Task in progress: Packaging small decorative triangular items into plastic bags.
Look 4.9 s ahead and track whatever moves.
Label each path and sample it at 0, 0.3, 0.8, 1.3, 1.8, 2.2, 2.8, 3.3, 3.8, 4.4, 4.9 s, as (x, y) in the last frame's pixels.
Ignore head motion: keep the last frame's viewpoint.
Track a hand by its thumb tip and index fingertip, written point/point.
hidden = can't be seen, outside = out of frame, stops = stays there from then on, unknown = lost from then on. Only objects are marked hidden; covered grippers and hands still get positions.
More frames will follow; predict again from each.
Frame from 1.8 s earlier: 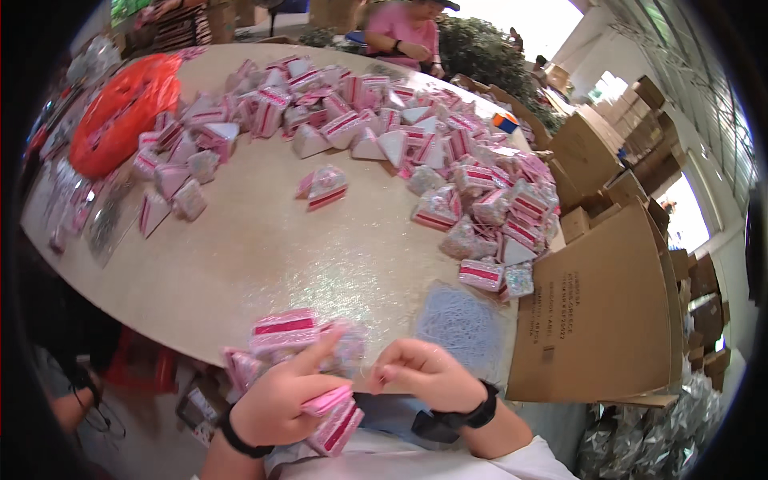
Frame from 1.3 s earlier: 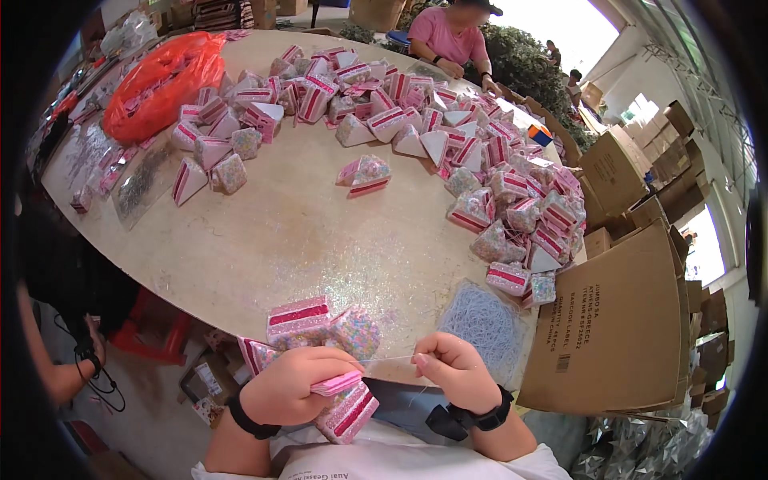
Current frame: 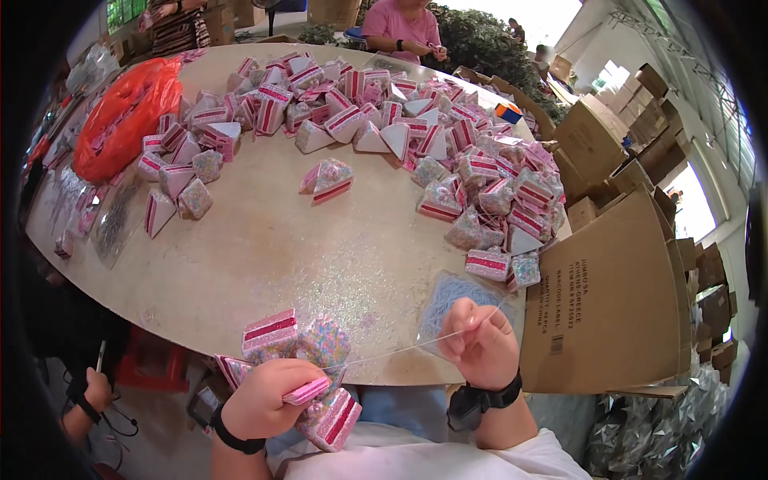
bunch of pink cake-slice ornaments: (298, 374) (298, 375) (299, 361) (315, 369) (320, 371) (313, 360) (314, 340) (321, 344) (309, 352) (294, 342) (298, 312)
left hand: (317, 392)/(326, 385) (321, 391)/(326, 387) (280, 345)/(290, 341) (313, 355)/(324, 350) (320, 359)/(329, 351) (327, 369)/(337, 352) (315, 372)/(328, 351) (318, 369)/(325, 359) (317, 348)/(319, 341) (281, 307)/(279, 299) (297, 304)/(302, 289)
right hand: (484, 327)/(475, 329) (512, 290)/(501, 291) (374, 362)/(350, 341) (315, 374)/(296, 311) (318, 365)/(303, 302) (331, 363)/(315, 346) (342, 369)/(329, 360) (336, 368)/(327, 362) (347, 348)/(337, 339) (298, 307)/(292, 302) (305, 300)/(302, 290)

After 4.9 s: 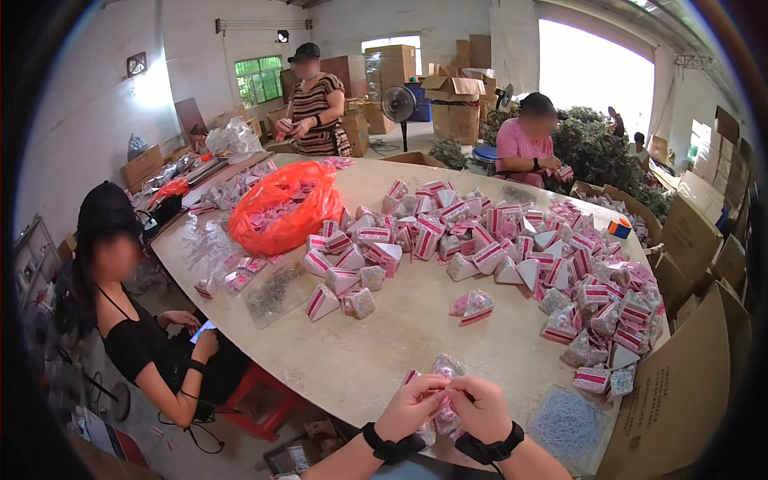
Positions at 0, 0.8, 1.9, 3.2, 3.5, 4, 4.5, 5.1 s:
bunch of pink cake-slice ornaments: (442, 402) (448, 406) (442, 408) (438, 411) (438, 396) (465, 357) (464, 368) (464, 370)
left hand: (441, 397)/(447, 387) (437, 380)/(437, 380) (471, 407)/(472, 404) (438, 301)/(438, 303) (434, 202)/(439, 205) (474, 301)/(477, 300) (468, 318)/(472, 316) (465, 328)/(468, 326)
right hand: (451, 394)/(450, 387) (464, 397)/(464, 385) (501, 401)/(501, 390) (507, 366)/(505, 364) (526, 299)/(520, 299) (481, 321)/(475, 321) (475, 332)/(473, 328) (475, 342)/(474, 335)

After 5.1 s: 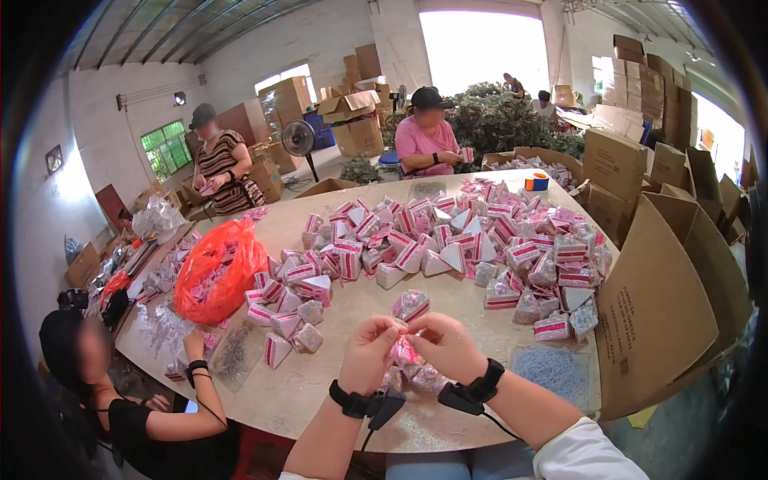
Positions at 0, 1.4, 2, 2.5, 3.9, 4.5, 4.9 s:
bunch of pink cake-slice ornaments: (408, 366) (410, 367) (419, 364) (407, 365) (393, 379) (401, 369) (400, 354)
left hand: (393, 329)/(395, 327) (400, 345)/(405, 343) (408, 349)/(414, 348) (353, 333)/(365, 338) (434, 381)/(441, 380) (405, 330)/(419, 335) (432, 328)/(434, 330)
right hand: (408, 338)/(406, 332) (411, 346)/(406, 340) (417, 343)/(416, 340) (499, 292)/(499, 296) (444, 366)/(442, 368) (441, 357)/(441, 360) (440, 353)/(439, 354)

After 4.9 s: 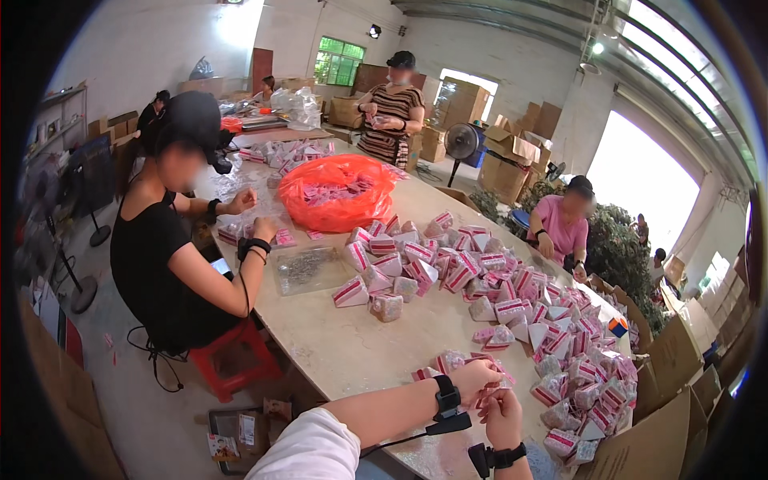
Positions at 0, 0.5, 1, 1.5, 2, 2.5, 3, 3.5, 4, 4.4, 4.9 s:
bunch of pink cake-slice ornaments: (466, 378) (459, 372) (462, 381) (465, 388) (481, 286) (471, 445) (552, 359) (597, 401) stops
left hand: (503, 377)/(502, 379) (497, 376)/(493, 377) (486, 375)/(478, 385) (482, 358)/(478, 363) (565, 195)/(557, 211) (534, 287)/(517, 302) (384, 368)/(386, 373) (326, 429)/(320, 397) (342, 429)/(330, 391) (333, 417)/(334, 389) (364, 412)/(367, 390)
right hand: (490, 400)/(489, 401) (487, 390)/(485, 391) (479, 391)/(479, 390) (475, 397)/(474, 396) (524, 394)/(521, 389) (491, 375)/(484, 365) (617, 349)/(614, 347) (525, 461)/(532, 446) outside (439, 472)/(439, 471) (450, 470)/(450, 470)

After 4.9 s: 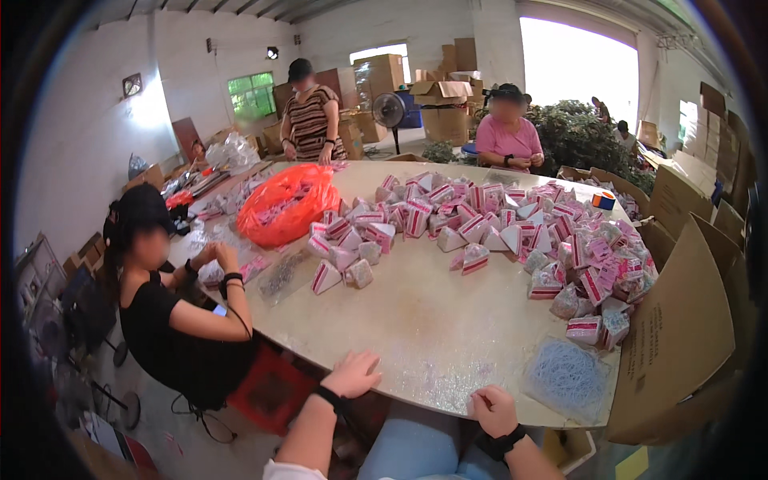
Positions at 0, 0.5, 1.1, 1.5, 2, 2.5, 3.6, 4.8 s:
pink cake-slice ornament with tag: hidden hidden hidden hidden (480, 308) (463, 283) (464, 321) (395, 389)
pink cake-slice ornament with tag: hidden hidden hidden hidden (441, 285) (411, 315) stops
pink cake-slice ornament with tag: (473, 258) (473, 258) (473, 258) (472, 266) (524, 288) stops
pink cake-slice ornament with tag: hidden hidden hidden (453, 257) (501, 294) stops
left hand: (375, 375)/(371, 356) (360, 267)/(342, 240) (420, 205)/(413, 182) (439, 253)/(439, 242) (473, 321)/(478, 302) (450, 295)/(446, 278) (447, 299)/(462, 282) (351, 367)/(351, 370)
right hand: (475, 398)/(475, 398) (470, 402)/(471, 401) (468, 409)/(471, 411) (461, 410)/(466, 410) (465, 397)/(464, 397) (458, 310)/(463, 293) (474, 314)/(458, 299) (463, 315)/(462, 314)

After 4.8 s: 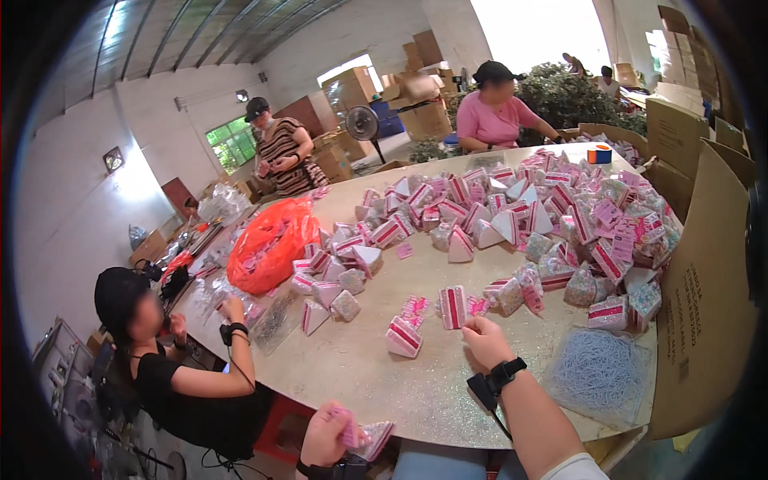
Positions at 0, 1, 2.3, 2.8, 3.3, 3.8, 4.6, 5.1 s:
pink cake-slice ornament with tag: (372, 440) hidden (372, 270) stops
pink cake-slice ornament with tag: (403, 337) (403, 337) (403, 337) (411, 362) (456, 353) (475, 351) (475, 334) (474, 342)
pink cake-slice ornament with tag: (452, 307) (450, 308) (456, 304) (456, 303) (438, 330) (469, 312) (475, 314) (472, 323)
left hand: (339, 413)/(340, 417) (405, 322)/(394, 303) (422, 323)/(418, 318) (409, 318)/(410, 311) (426, 304)/(439, 294) (441, 276)/(461, 272) (459, 292)/(443, 280) (457, 295)/(461, 285)
right hand: (463, 329)/(463, 328) (460, 328)/(460, 328) (458, 328)/(457, 329) (458, 327)/(456, 328) (469, 314)/(472, 298) (472, 311)/(469, 308) (490, 307)/(489, 301) (482, 315)/(482, 304)

